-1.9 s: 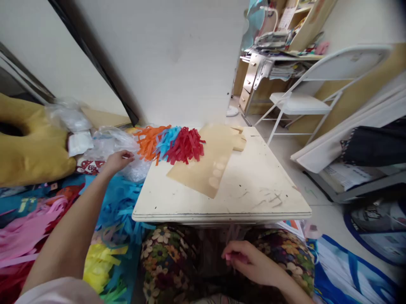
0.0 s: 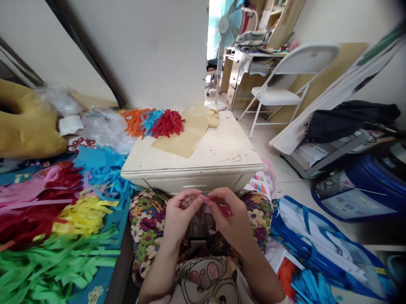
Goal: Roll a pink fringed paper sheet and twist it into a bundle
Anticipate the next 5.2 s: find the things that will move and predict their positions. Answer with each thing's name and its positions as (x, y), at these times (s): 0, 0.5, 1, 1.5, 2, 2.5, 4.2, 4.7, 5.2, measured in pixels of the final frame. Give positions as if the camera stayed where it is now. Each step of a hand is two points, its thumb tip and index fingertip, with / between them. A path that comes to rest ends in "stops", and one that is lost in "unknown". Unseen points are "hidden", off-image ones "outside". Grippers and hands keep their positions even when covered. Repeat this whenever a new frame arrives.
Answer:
pink paper tassel: (221, 209) (216, 224) (207, 218) (201, 223) (181, 189) (183, 124) (182, 120) stops
pink fringed paper sheet: (27, 191) (27, 191) (27, 191) (27, 191) (27, 191) (27, 191) outside outside outside
left hand: (202, 198)/(200, 192) (205, 198)/(207, 196) (198, 186)/(200, 190) (197, 180)/(198, 186) (190, 163)/(190, 165) (181, 130)/(181, 124) outside unknown
right hand: (211, 201)/(208, 198) (209, 201)/(209, 196) (203, 199)/(203, 189) (200, 200)/(196, 189) (187, 151)/(187, 149) (182, 106)/(184, 108) (202, 144)/(204, 145) (202, 144)/(203, 146) (200, 140)/(200, 141)

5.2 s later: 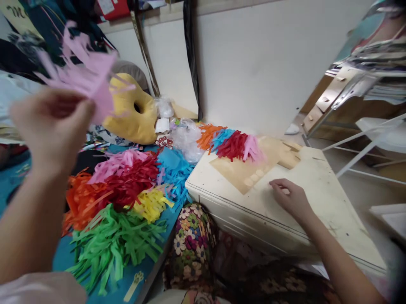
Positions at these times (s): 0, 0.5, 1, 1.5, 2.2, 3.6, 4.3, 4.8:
pink fringed paper sheet: (89, 78) (251, 214) (271, 253) (286, 271) (269, 260) (280, 254) (272, 197) (279, 198)
left hand: (94, 105)/(86, 97) (229, 219)/(227, 217) (268, 231)/(274, 213) (279, 228)/(266, 222) (274, 214)/(264, 210) unknown
right hand: (274, 185)/(271, 185) (268, 197)/(264, 190) (280, 225)/(283, 224) (304, 232)/(290, 233) (302, 284)/(272, 260) (322, 257)/(309, 243) (338, 240)/(324, 225) (376, 246)/(350, 219)

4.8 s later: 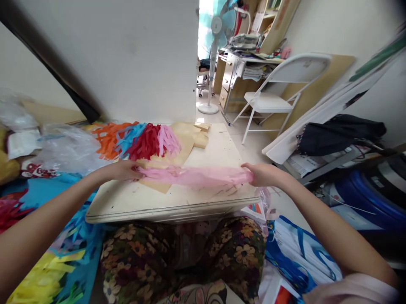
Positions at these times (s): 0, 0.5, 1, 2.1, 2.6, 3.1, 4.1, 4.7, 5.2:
pink fringed paper sheet: (195, 177) (203, 170) (208, 169) (200, 188) (198, 185) (199, 190) (203, 186) stops
left hand: (147, 178)/(141, 179) (151, 158)/(136, 152) (212, 207)/(208, 174) (195, 199)/(189, 207) (193, 196)/(191, 202) (197, 183)/(187, 192) (195, 179)/(188, 188) (193, 179)/(187, 188) (194, 183)/(188, 191)
right hand: (253, 181)/(241, 169) (269, 173)/(262, 156) (211, 208)/(212, 169) (202, 203)/(198, 200) (199, 199)/(191, 193) (210, 191)/(202, 188) (268, 167)/(269, 167) (249, 184)/(244, 164) (236, 163)/(229, 158)

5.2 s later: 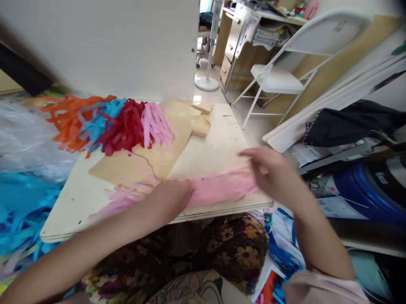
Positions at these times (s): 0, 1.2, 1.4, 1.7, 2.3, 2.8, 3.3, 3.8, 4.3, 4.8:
pink fringed paper sheet: (204, 191) (198, 194) (198, 194) (198, 194) (198, 195) (198, 194) (196, 192) (196, 193) (190, 195) (197, 194)
left hand: (191, 188)/(184, 197) (188, 186)/(177, 194) (185, 183)/(174, 194) (183, 184)/(173, 194) (183, 183)/(172, 194) (181, 180)/(175, 184) (190, 188)/(185, 194) (188, 200)/(186, 191) stops
right hand: (251, 165)/(240, 156) (213, 184)/(213, 190) (213, 184)/(217, 190) (215, 183)/(222, 189) (215, 183)/(222, 189) (216, 181)/(218, 183) (201, 187)/(205, 190) (204, 199)/(210, 191) (181, 238)/(194, 186) (195, 225)/(210, 182)

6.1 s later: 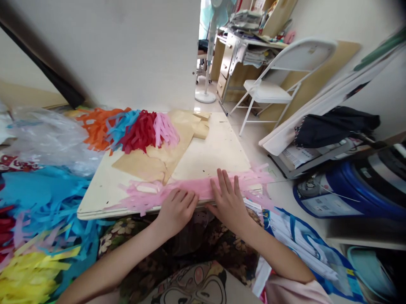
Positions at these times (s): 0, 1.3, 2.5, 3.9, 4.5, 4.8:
left hand: (193, 201)/(199, 196) (190, 183)/(182, 189) (184, 180)/(182, 185) (190, 207)/(193, 193) (191, 206)/(190, 197) (194, 204)/(198, 187)
right hand: (206, 203)/(209, 181) (217, 183)/(223, 188) (216, 184)/(224, 188) (200, 199)/(191, 182) (219, 192)/(211, 177) (222, 192)/(213, 178)

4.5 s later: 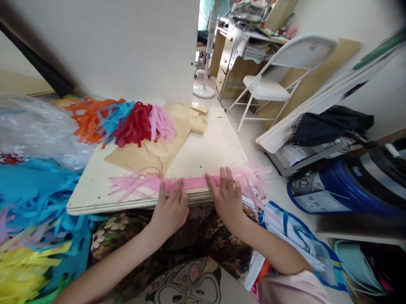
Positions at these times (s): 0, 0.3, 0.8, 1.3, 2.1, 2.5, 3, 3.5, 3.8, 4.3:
pink fringed paper sheet: (195, 183) (199, 183) (197, 185) (195, 189) (200, 188) (201, 187) (200, 187) (198, 187) (196, 187) (185, 187)
left hand: (187, 202)/(187, 193) (190, 200)/(194, 183) (194, 194)/(197, 186) (189, 194)/(191, 193) (188, 186)/(181, 191) (188, 185)/(179, 190) (188, 184)/(179, 190) (188, 185)/(188, 186) (185, 192)/(189, 189) (181, 203)/(184, 196)
right hand: (216, 188)/(208, 173) (218, 188)/(210, 174) (204, 194)/(199, 184) (202, 193)/(200, 194) (214, 187)/(213, 189) (214, 184)/(216, 188) (213, 183)/(217, 187) (211, 188)/(207, 186) (208, 198)/(202, 186) (199, 202)/(188, 185)

